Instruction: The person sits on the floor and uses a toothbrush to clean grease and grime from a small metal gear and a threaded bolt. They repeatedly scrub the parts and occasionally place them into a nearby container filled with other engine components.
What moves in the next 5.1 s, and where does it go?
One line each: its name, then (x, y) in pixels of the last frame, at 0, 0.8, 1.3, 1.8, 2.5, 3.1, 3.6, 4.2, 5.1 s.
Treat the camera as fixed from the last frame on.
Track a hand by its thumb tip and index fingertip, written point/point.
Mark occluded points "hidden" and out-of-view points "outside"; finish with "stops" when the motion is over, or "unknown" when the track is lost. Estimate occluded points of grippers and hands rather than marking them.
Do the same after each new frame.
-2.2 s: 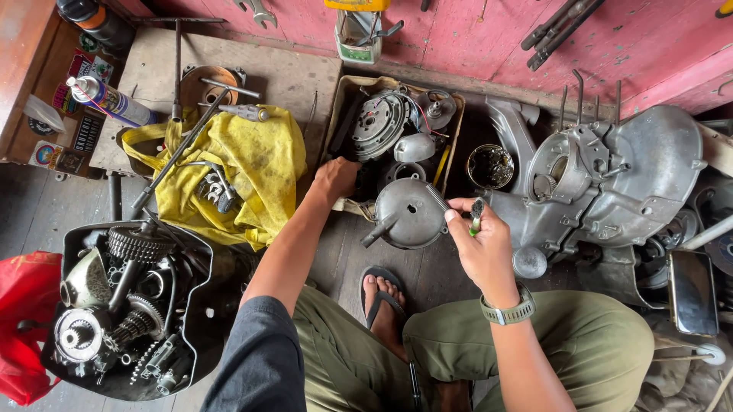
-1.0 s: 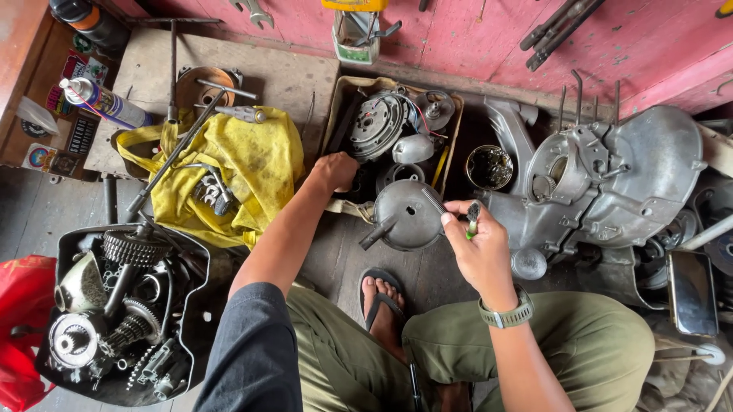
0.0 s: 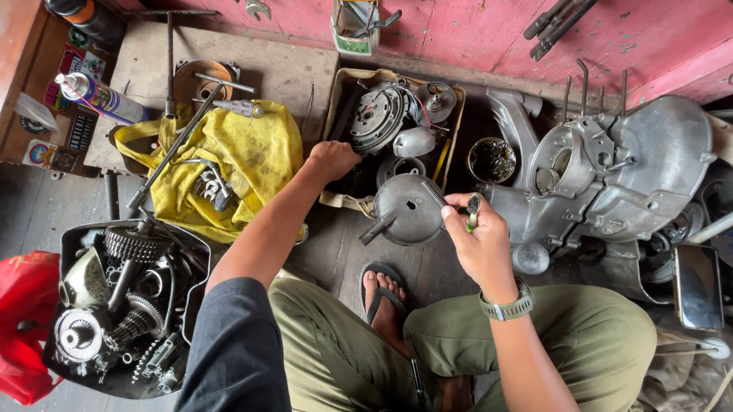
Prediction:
green and white toothbrush: (472, 216) (502, 289) (499, 288) (498, 284) (491, 282) (484, 281) (462, 255) (436, 250) (491, 298)
short steel bolt shaft: (434, 196) (494, 237) (493, 243) (493, 241) (484, 241) (474, 255) (449, 254) (431, 239) (455, 306)
left hand: (347, 158)/(345, 163) (413, 220)/(393, 213) (391, 201)/(391, 185) (413, 194)/(406, 180) (411, 217)/(410, 203) (409, 205)/(398, 195) (405, 274)/(403, 265) (413, 289)/(413, 278) (415, 297)/(421, 279)
right hand: (450, 215)/(446, 207) (496, 260)/(486, 243) (488, 266)/(485, 251) (488, 262)/(486, 248) (481, 262)/(478, 247) (464, 269)/(466, 260) (445, 261)/(448, 255) (428, 257)/(436, 253) (485, 306)/(493, 291)

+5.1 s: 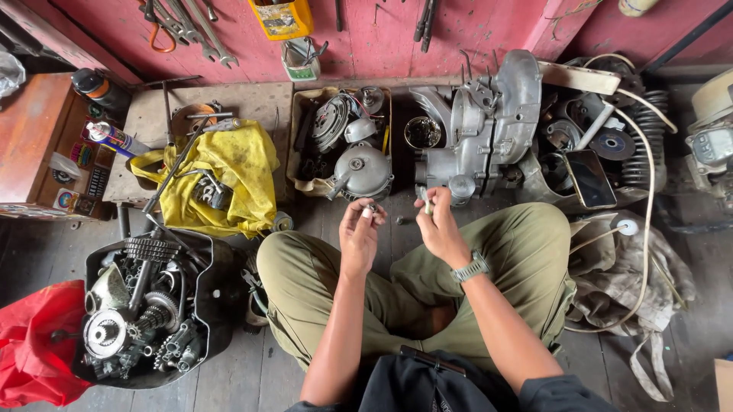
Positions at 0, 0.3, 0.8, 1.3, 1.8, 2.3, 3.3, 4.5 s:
green and white toothbrush: (427, 206) (426, 226) (421, 238) (423, 228) (420, 231) (421, 228) (446, 210) (461, 228)
small round metal nut: (371, 209) (394, 224) (399, 230) (393, 229) (393, 230) (396, 229) (410, 222) (427, 237)
left hand: (368, 211)/(370, 200) (385, 225)/(392, 219) (393, 229)/(399, 221) (388, 228)/(393, 220) (387, 230)/(391, 222) (392, 232)/(395, 222) (415, 231)/(406, 215) (432, 246)/(423, 227)
right hand: (425, 214)/(427, 200) (428, 227)/(421, 224) (416, 240)/(415, 214) (421, 230)/(418, 223) (417, 232)/(415, 228) (419, 228)/(416, 223) (445, 208)/(439, 198) (459, 223)/(456, 216)

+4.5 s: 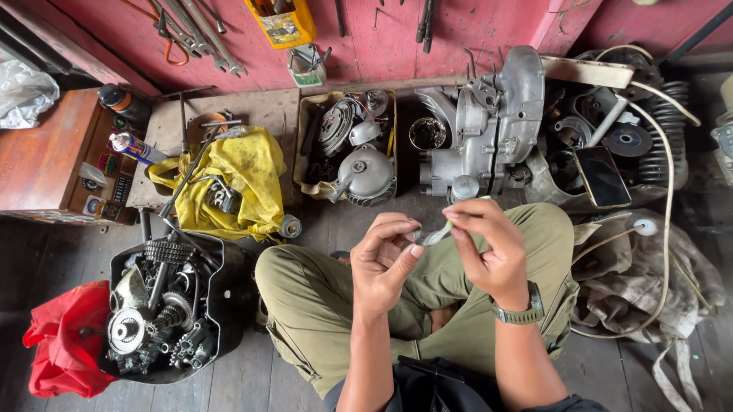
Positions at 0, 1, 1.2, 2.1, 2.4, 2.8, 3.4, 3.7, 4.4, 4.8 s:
green and white toothbrush: (450, 227) (460, 219) (456, 214) (455, 212) (448, 218) (454, 211) (450, 223) (451, 221) (451, 221) (462, 211)
left hand: (420, 245)/(413, 226) (419, 245)/(398, 225) (419, 247)/(395, 225) (414, 243)/(368, 211) (414, 243)/(365, 209) (412, 244)/(365, 208) (416, 241)/(382, 208) stops
right hand: (449, 222)/(444, 215) (457, 222)/(454, 214) (454, 216)/(448, 208) (461, 213)/(451, 207) (453, 218)/(442, 214) (459, 211)/(449, 204) (450, 222)/(444, 216) (456, 220)/(443, 216) (450, 223)/(441, 218) (466, 210)/(459, 205)

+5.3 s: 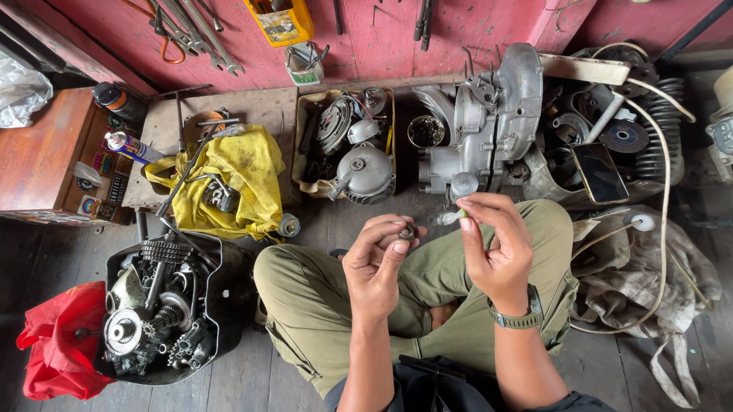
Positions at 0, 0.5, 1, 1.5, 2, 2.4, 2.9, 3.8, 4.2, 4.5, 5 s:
green and white toothbrush: (466, 212) (466, 210) (441, 222) (451, 212) (455, 214) (476, 199) (478, 196) (454, 205) (464, 203) (460, 203) (447, 213)
short steel bolt shaft: hidden hidden hidden hidden hidden (401, 216) (404, 213) (415, 202) (420, 193) (422, 192) (408, 199)
small round metal nut: (407, 232) (406, 232) (406, 235) (416, 224) (429, 214) (451, 196) (459, 190) (430, 208) (436, 200) (437, 200) (422, 207)
small toothed metal gear: (357, 164) (357, 164) (357, 164) (357, 164) (357, 164) (357, 164) (357, 164) (357, 164) (357, 164) (355, 166) (367, 182)
left hand: (402, 240)/(402, 224) (400, 236)/(401, 225) (403, 235)/(403, 226) (414, 230)/(413, 229) (415, 211)/(421, 213) (408, 220)/(397, 211) (405, 212)/(400, 212) (399, 197)/(400, 192) (359, 169)/(347, 152) (361, 172)/(352, 161) (365, 189)/(370, 178)
right hand: (466, 214)/(459, 205) (468, 209)/(462, 203) (443, 221)/(436, 215) (445, 226)/(434, 210) (431, 220)/(429, 205) (452, 199)/(450, 185) (455, 196)/(456, 179) (433, 212)/(430, 204) (442, 204)/(438, 198) (440, 204)/(438, 199) (427, 212)/(424, 203)

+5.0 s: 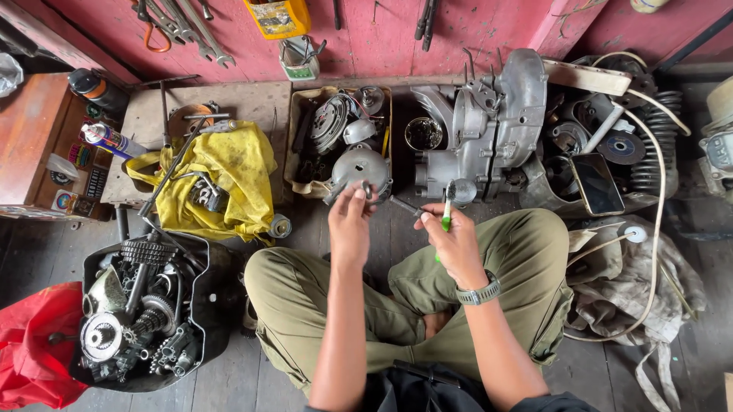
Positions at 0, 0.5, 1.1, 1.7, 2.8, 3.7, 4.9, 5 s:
green and white toothbrush: (446, 222) (434, 229) (429, 231) (453, 222) (454, 225) (443, 230) (427, 241) (425, 243)
short steel bolt shaft: (405, 206) (396, 210) (385, 224) (381, 230) hidden hidden hidden hidden
small round metal nut: (419, 214) (410, 219) (398, 228) hidden hidden hidden hidden hidden
small toothed metal gear: (366, 191) (381, 228) (378, 242) hidden hidden (385, 228) (392, 252) (391, 251)
left hand: (361, 194)/(367, 183) (374, 228)/(384, 206) (388, 223)/(397, 216) (386, 234)/(382, 241) (379, 231)/(368, 249) (372, 233)/(378, 198) (389, 249)/(389, 218) (389, 247)/(391, 217)
right hand: (425, 220)/(422, 210) (415, 222)/(409, 214) (404, 229)/(399, 219) (437, 210)/(432, 204) (456, 207)/(439, 206) (444, 238)/(432, 208) (433, 248)/(420, 222) (432, 252)/(416, 226)

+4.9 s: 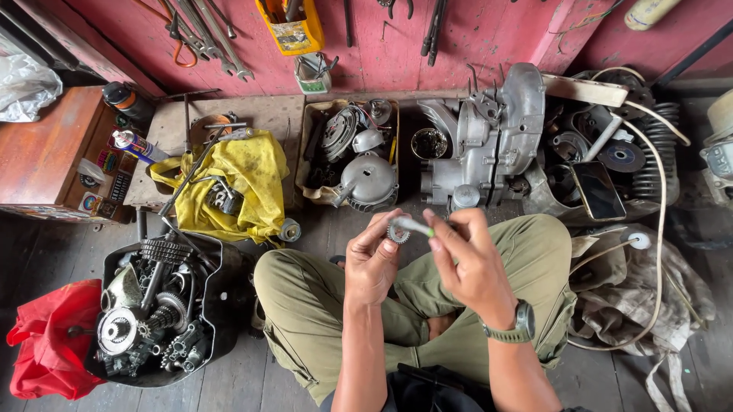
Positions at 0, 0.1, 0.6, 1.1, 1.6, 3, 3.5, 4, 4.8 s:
green and white toothbrush: (431, 232) (429, 234) (436, 240) (440, 237) (462, 225) (444, 241) (433, 253) (450, 238) (433, 247)
left hand: (395, 239)/(395, 212) (395, 238)/(397, 211) (396, 244)/(404, 218) (393, 246)/(401, 218) (412, 246)/(386, 206) (401, 258)/(391, 230) (401, 257)/(391, 229) (394, 255)/(383, 229) (388, 252)/(385, 225)
right hand: (437, 239)/(424, 215) (435, 243)/(421, 218) (444, 245)/(428, 222) (447, 242)/(431, 222) (471, 228)/(456, 204) (453, 246)/(433, 226) (443, 254)/(425, 235) (460, 242)/(443, 217) (439, 249)/(421, 229)

